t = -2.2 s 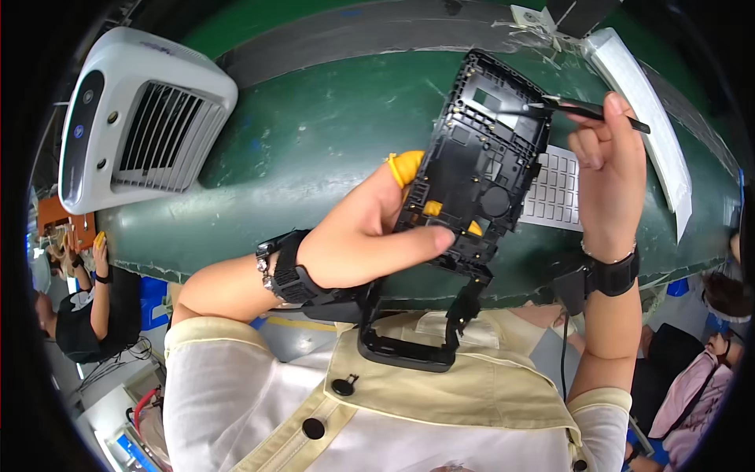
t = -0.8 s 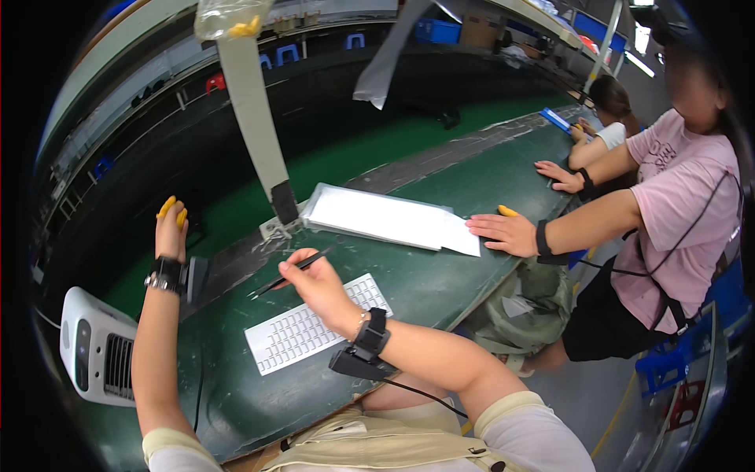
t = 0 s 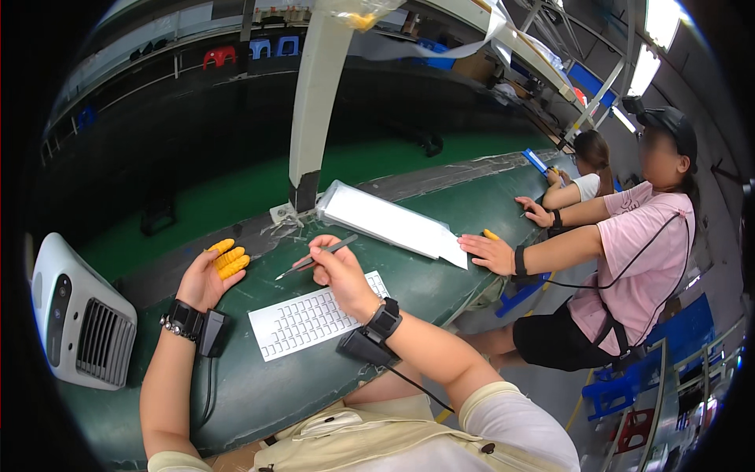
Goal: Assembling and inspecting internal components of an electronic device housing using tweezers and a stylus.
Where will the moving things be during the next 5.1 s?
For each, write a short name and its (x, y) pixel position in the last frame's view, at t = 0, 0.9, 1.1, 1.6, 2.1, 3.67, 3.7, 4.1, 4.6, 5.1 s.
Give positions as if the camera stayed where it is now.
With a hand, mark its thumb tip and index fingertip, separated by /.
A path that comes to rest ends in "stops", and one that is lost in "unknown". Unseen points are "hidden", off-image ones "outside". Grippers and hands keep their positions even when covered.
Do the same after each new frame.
black tweezers: (316, 257) (440, 196) (466, 183) (425, 153) hidden hidden hidden (280, 318) (309, 309) (361, 230)
black plastic device housing: (422, 140) (422, 140) (422, 140) (422, 140) (422, 140) (287, 253) (279, 250) (245, 261) (239, 257) (238, 261)
left hand: (214, 249)/(232, 241) (226, 240)/(240, 234) (228, 241)/(242, 235) (220, 254)/(236, 246) (209, 263)/(226, 256) (209, 255)/(235, 238) (204, 258)/(235, 237) (224, 255)/(233, 239) (222, 249)/(232, 249) (222, 250)/(232, 248)
right hand: (316, 249)/(313, 248) (444, 186)/(437, 189) (464, 171)/(457, 181) (420, 155)/(427, 154) (367, 160)/(390, 154) (342, 295)/(320, 306) (332, 291)/(310, 311) (290, 283)/(270, 327) (302, 324)/(290, 313) (351, 249)/(348, 235)

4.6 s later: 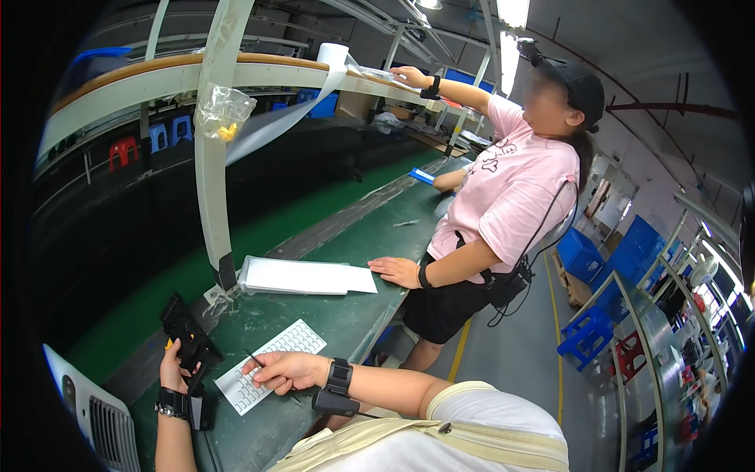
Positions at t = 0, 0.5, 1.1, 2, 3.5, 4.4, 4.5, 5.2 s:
black tweezers: (260, 365) (276, 290) (281, 274) (324, 227) (323, 201) hidden hidden (312, 393)
black plastic device housing: (192, 341) (193, 344) (190, 347) (193, 356) (185, 368) (193, 351) (194, 350) (204, 341)
black plastic device housing: (347, 173) (347, 173) (347, 173) (347, 173) (297, 184) (329, 236) (330, 237) (338, 240)
left hand: (176, 339)/(184, 337) (177, 339)/(184, 336) (177, 343)/(187, 344) (181, 353)/(184, 349) (176, 373)/(173, 358) (183, 358)/(187, 353) (184, 351)/(189, 347) (201, 339)/(203, 330)
right hand: (258, 378)/(247, 373) (273, 307)/(268, 297) (270, 256)/(267, 272) (325, 230)/(330, 224) (302, 200)/(303, 201) (352, 260)/(359, 250) (352, 253)/(360, 245) (310, 405)/(302, 393)

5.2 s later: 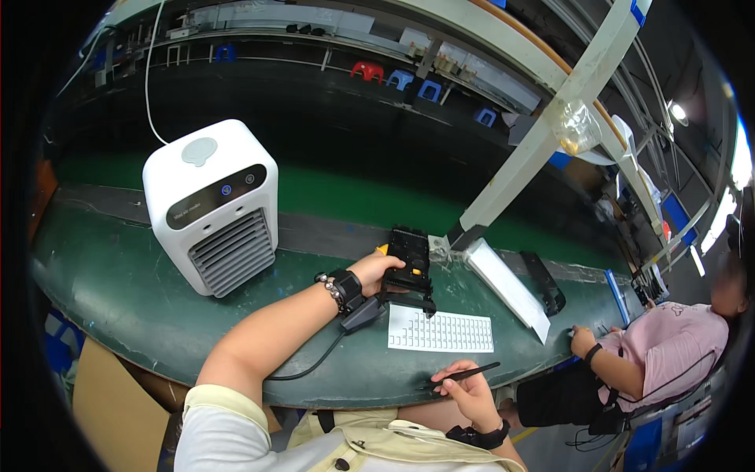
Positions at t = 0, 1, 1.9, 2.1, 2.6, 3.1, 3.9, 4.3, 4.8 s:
black tweezers: (460, 375) (473, 326) (438, 330) (437, 331) (454, 344) (514, 287) (479, 291) stops
black plastic device housing: (408, 268) (414, 280) (412, 294) (411, 295) (436, 265) (472, 247) (469, 255) (464, 258) (464, 260)
left hand: (404, 263)/(407, 258) (399, 267)/(408, 275) (408, 277)/(417, 276) (407, 278)/(416, 276) (402, 273)/(407, 276) (441, 297)/(436, 234) (449, 324)/(437, 246) (450, 323)/(438, 245) (443, 303)/(439, 246)
right hand: (448, 382)/(451, 369) (465, 328)/(471, 321) (421, 337)/(431, 325) (420, 338)/(430, 326) (437, 355)/(442, 345) (518, 283)/(518, 280) (472, 288)/(486, 278) stops

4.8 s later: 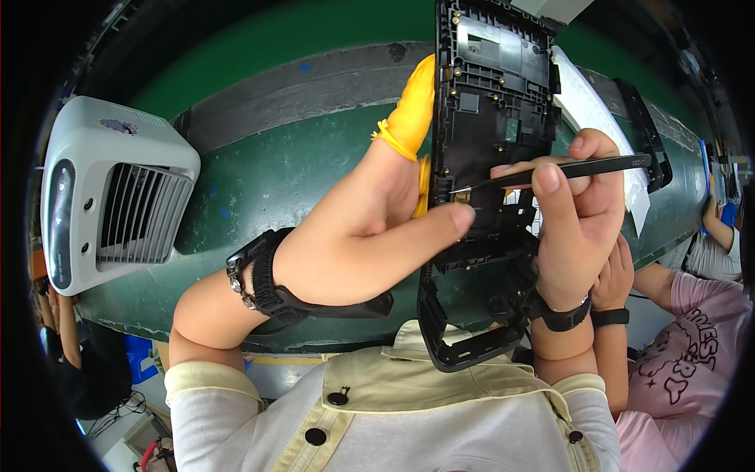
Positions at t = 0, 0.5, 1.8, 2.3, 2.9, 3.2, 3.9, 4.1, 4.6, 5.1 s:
black tweezers: (554, 172) (613, 151) (533, 119) (523, 111) (561, 142) (568, 162) (675, 202) (660, 182) (687, 200) (694, 392)
black plastic device housing: (491, 186) (454, 155) (428, 103) (399, 99) (390, 37) (312, 22) (229, 53) stops
black plastic device housing: (645, 131) (645, 131) (645, 131) (645, 131) (645, 131) (645, 131) (646, 137) (639, 131) (662, 104) (641, 275)
left hand: (469, 218)/(454, 63) (437, 146)/(431, 77) (410, 136)/(422, 92) (404, 136)/(401, 75) (372, 27)/(361, 10) outside (635, 118)/(635, 108) (626, 112)/(661, 111) (644, 108)/(674, 91) (598, 261)/(695, 231)
right hand: (536, 168)/(569, 143) (610, 145)/(613, 127) (516, 117)/(524, 100) (518, 112)/(523, 97) (556, 143)/(562, 117) (571, 171)/(576, 133) (678, 210)/(675, 174) (666, 187)/(659, 160) (691, 205)/(685, 181) (691, 402)/(706, 375)

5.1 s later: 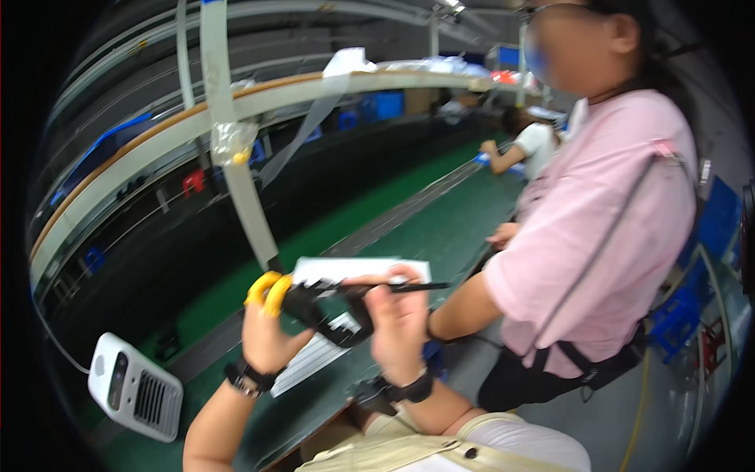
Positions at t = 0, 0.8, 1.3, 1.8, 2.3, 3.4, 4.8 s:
black tweezers: (389, 288) (288, 428) (286, 424) (313, 344) (302, 356) (270, 355) (275, 357)
black plastic device housing: (319, 309) (255, 367) (221, 379) (247, 385) (253, 390) (260, 379) (265, 377)
left hand: (309, 324)/(294, 280) (232, 353)/(258, 347) (206, 370)/(232, 359) (232, 378)/(253, 374) (237, 384)/(256, 379) (259, 396)/(249, 361) (265, 402)/(246, 359)
right hand: (379, 293)/(393, 273) (275, 427)/(270, 415) (273, 435)/(272, 418) (306, 348)/(313, 338) (296, 366)/(299, 353) (265, 356)/(269, 342) (271, 356)/(273, 344)

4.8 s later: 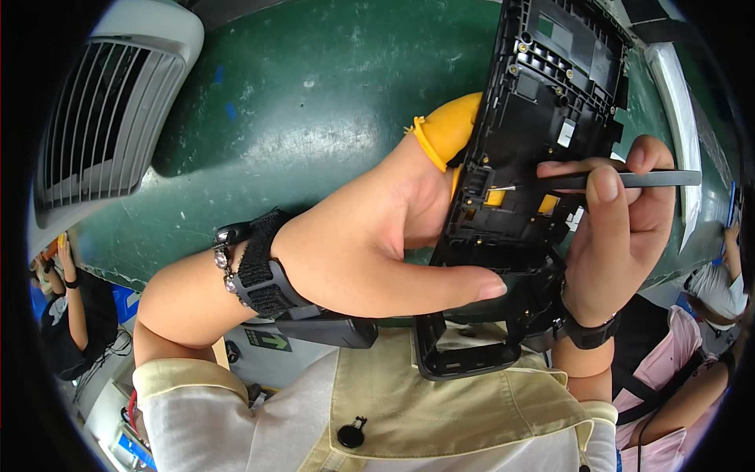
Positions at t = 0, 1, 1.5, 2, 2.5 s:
black tweezers: (599, 181) (596, 177) (598, 162) (682, 215) (653, 258)
black plastic device housing: (528, 183) (521, 184) (507, 186) (502, 186) (492, 134)
left hand: (488, 283)/(521, 86) (490, 279)/(518, 85) (486, 187)/(500, 91) (476, 163)/(495, 100) (467, 200)/(454, 50)
right hand: (600, 171)/(618, 147) (596, 166)/(612, 141) (601, 161)/(619, 128) (699, 233)/(703, 194) (651, 253)/(659, 250)

